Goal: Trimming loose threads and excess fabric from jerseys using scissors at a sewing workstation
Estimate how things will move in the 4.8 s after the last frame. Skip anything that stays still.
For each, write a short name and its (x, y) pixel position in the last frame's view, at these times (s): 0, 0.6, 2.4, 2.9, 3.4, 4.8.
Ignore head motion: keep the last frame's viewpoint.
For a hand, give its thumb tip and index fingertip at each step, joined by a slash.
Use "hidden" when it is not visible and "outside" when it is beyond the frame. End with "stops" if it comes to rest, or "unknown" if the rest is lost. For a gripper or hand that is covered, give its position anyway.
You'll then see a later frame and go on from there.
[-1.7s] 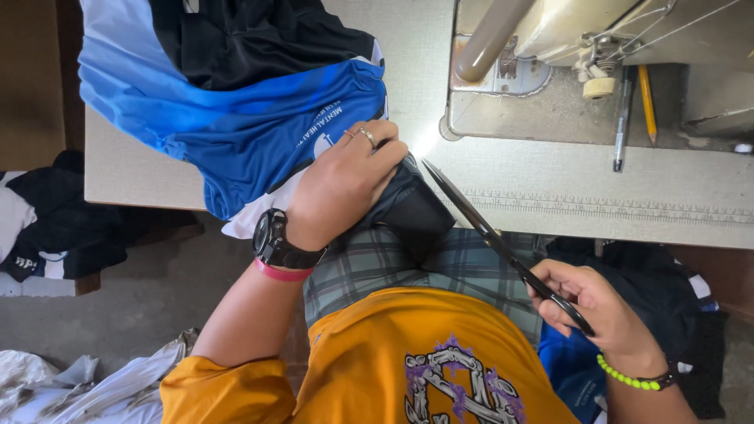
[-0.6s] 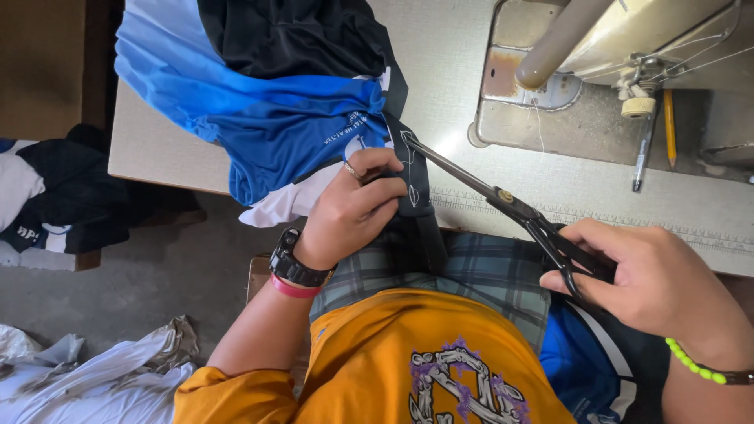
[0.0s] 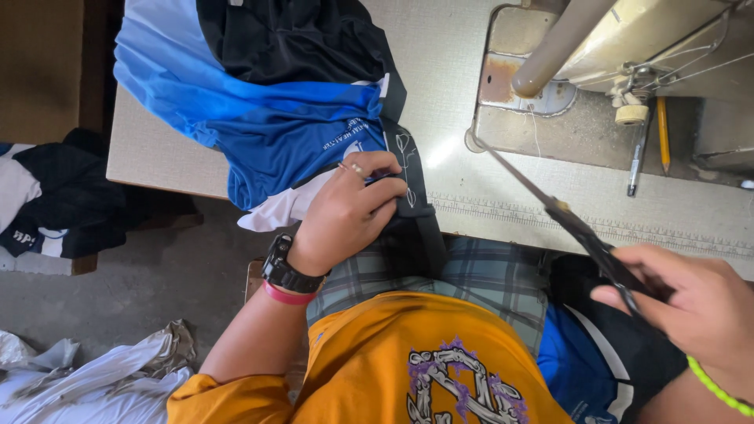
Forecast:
black tailor's scissors: (563, 216) (724, 226) (689, 178) stops
left hand: (388, 190)/(401, 191) (420, 157)/(418, 157) unknown
right hand: (595, 298)/(606, 272) (694, 286)/(712, 281) (493, 235)/(495, 224) (490, 236)/(495, 240) (493, 240)/(494, 226) (472, 229)/(486, 234)

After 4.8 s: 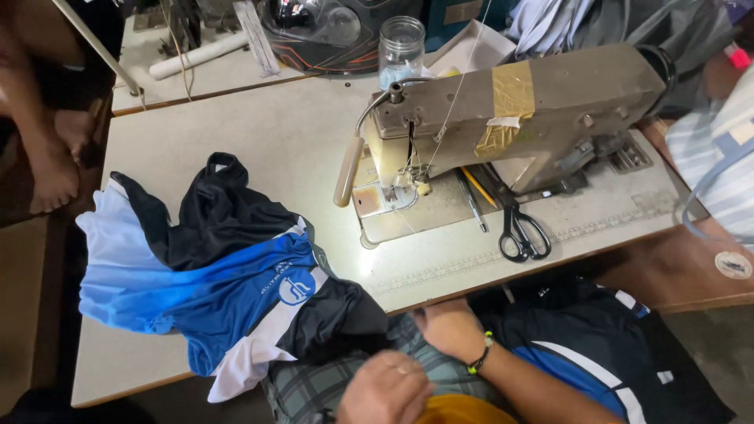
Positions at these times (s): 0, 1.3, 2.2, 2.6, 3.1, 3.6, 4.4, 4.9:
blue, black and white jersey: (230, 271) (207, 262) (210, 259) (200, 256) (214, 255) (218, 253) (218, 262) (218, 262)
left hand: (427, 382)/(418, 377) (254, 227)/(251, 264) (282, 193)/(284, 192) (276, 214)/(274, 203) (301, 269)/(288, 263) (316, 276)/(307, 273) (319, 283)/(304, 281) (323, 287)/(311, 285)
right hand: (414, 315)/(429, 314) (351, 295)/(354, 298) (303, 182)/(305, 176) (287, 197)/(291, 185) (305, 258)/(306, 243) (333, 270)/(335, 258) (349, 271)/(347, 271) (351, 271)/(349, 272)

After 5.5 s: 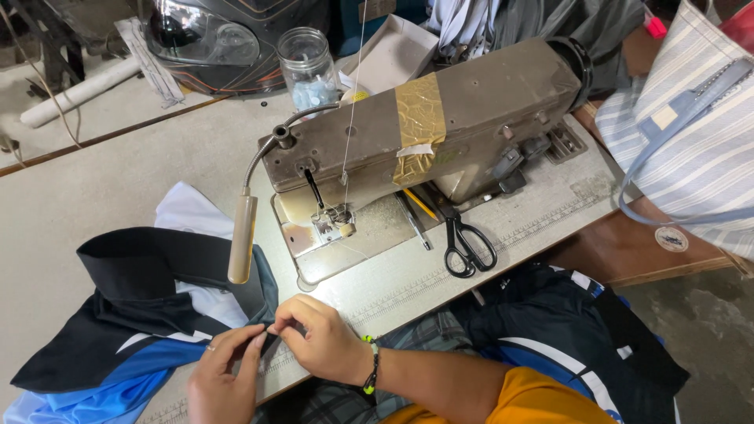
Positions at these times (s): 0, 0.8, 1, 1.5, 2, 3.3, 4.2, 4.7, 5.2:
left hand: (258, 338)/(261, 329) (256, 338)/(256, 328) (252, 340)/(251, 329) (246, 336)/(239, 327) (258, 343)/(226, 320) (258, 341)/(243, 333) (253, 334)/(228, 329) (252, 334)/(226, 330) (236, 320)/(229, 306)
right hand: (282, 323)/(280, 328) (278, 323)/(265, 310) (276, 324)/(267, 314) (272, 324)/(264, 316) (268, 328)/(271, 327) (269, 328)/(271, 326) (269, 329)/(272, 327) (268, 328)/(271, 328) (259, 306)/(258, 311)

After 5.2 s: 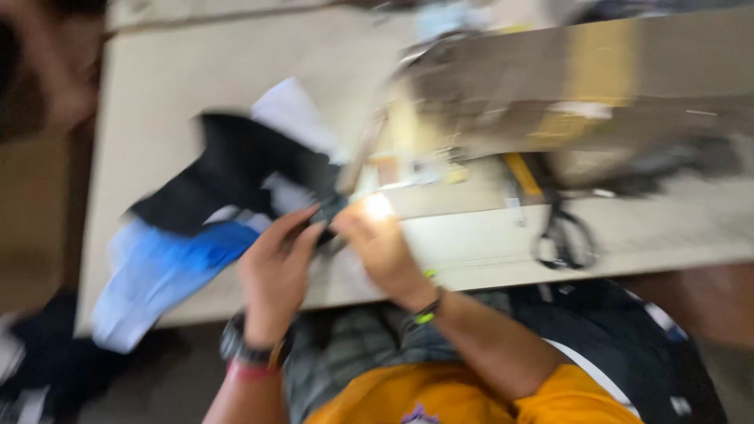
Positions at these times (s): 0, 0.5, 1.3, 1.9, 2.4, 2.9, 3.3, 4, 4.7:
black tailor's scissors: (554, 212) (554, 212) (554, 212) (554, 212) (554, 212) (554, 212) (551, 207) (459, 327) (391, 284)
blue, black and white jersey: (230, 200) (210, 212) (239, 205) (239, 204) (240, 203) (229, 204) (232, 199) (219, 215) (220, 218)
left hand: (314, 228)/(310, 213) (313, 226)/(301, 196) (306, 223)/(312, 212) (313, 232)/(309, 215) (318, 236)/(314, 225) (312, 223)/(304, 215) (322, 206)/(314, 198) (328, 212)/(321, 204) (325, 213)/(322, 204)
right hand: (338, 223)/(334, 227) (323, 208)/(324, 211) (334, 222)/(337, 224) (336, 220)/(333, 219) (338, 224)/(332, 221) (417, 239)/(417, 225) (540, 242)/(556, 230) (490, 392)/(497, 388) (420, 346)/(424, 344)

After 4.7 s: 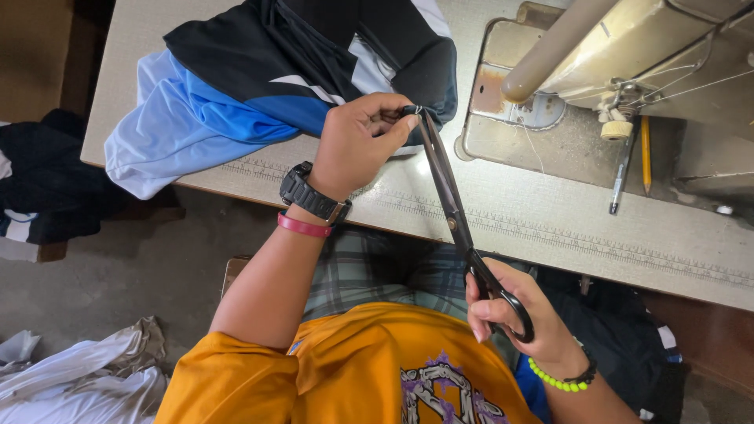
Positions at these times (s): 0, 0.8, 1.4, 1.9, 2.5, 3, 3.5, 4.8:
black tailor's scissors: (461, 230) (461, 228) (461, 226) (461, 227) (473, 228) (477, 231) (486, 233) (451, 80)
blue, black and white jersey: (289, 80) (286, 81) (286, 79) (286, 80) (286, 80) (284, 79) (286, 78) (287, 99)
left hand: (415, 121)/(414, 108) (414, 121)/(414, 107) (415, 121)/(413, 107) (415, 121)/(414, 107) (407, 118)/(422, 111) (407, 118)/(425, 115) (414, 120)/(429, 118) (386, 143)/(397, 144)
right hand: (474, 306)/(472, 303) (471, 302)/(473, 301) (473, 301)/(475, 300) (472, 300)/(474, 299) (487, 310)/(493, 312) (488, 310)/(500, 314) (494, 309)/(510, 315) (408, 151)/(428, 150)

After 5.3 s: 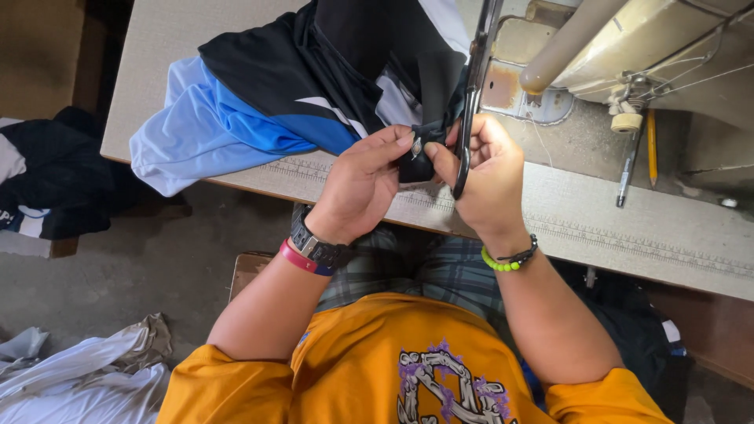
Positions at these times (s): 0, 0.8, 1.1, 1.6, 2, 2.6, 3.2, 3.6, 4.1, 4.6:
black tailor's scissors: (476, 68) (469, 214) (413, 121) (399, 156) (401, 148) (412, 143) (467, 52) (477, 84) (493, 84) (424, 86)
blue, black and white jersey: (312, 97) (306, 84) (320, 97) (329, 96) (321, 93) (343, 87) (301, 91) (313, 99) stops
left hand: (405, 138)/(418, 144) (377, 88)/(374, 81) (379, 137)/(389, 98) (361, 117)/(363, 125) (351, 130)/(346, 123) (390, 174)/(350, 139) (403, 134)/(389, 87) (413, 133)/(400, 83) (403, 113)/(405, 92) (412, 128)/(402, 92)
right hand: (427, 145)/(449, 143) (461, 250)/(480, 256) (447, 164)/(449, 155) (452, 179)/(447, 178) (455, 183)/(444, 168) (456, 180)/(449, 163) (436, 83)/(452, 99) (443, 88)/(455, 118) (451, 89)/(463, 121) (426, 131)/(456, 137)

